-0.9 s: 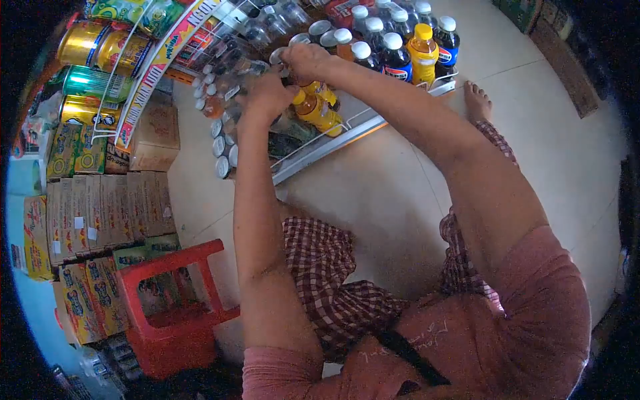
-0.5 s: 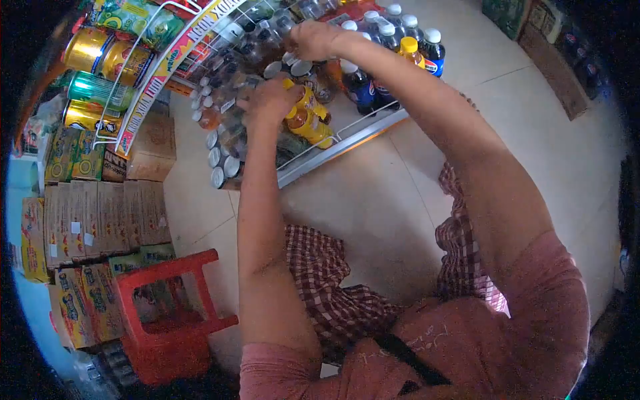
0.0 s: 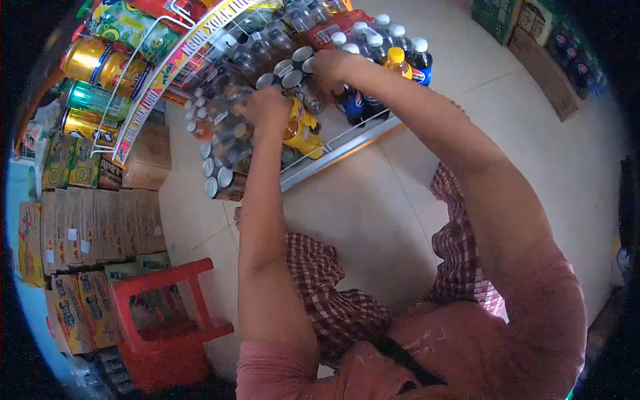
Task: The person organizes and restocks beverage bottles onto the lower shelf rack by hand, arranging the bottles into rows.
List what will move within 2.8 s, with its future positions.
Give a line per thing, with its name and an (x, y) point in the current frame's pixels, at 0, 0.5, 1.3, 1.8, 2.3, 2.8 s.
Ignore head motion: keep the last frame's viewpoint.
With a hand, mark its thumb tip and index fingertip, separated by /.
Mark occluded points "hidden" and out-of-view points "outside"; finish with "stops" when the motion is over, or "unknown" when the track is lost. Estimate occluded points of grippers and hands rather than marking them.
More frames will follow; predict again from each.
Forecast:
Pepsi bottle with white cap: (348, 99) (319, 123) stops
orange drink bottle with white cap: (319, 81) (319, 81) (333, 93) (320, 97) hidden hidden
Pepsi bottle with white cap: (372, 102) (372, 102) (372, 102) (372, 102) (362, 96) (346, 89)
left hand: (283, 102)/(276, 98) (285, 98)/(274, 85) (300, 82)/(297, 78) (291, 91)/(284, 89) (337, 78)/(335, 67) (332, 84)/(318, 76)
right hand: (336, 92)/(325, 78) (305, 111)/(294, 96) (316, 74)/(312, 68) (298, 87)/(297, 78) (363, 70)/(353, 60) (325, 64)/(324, 55)

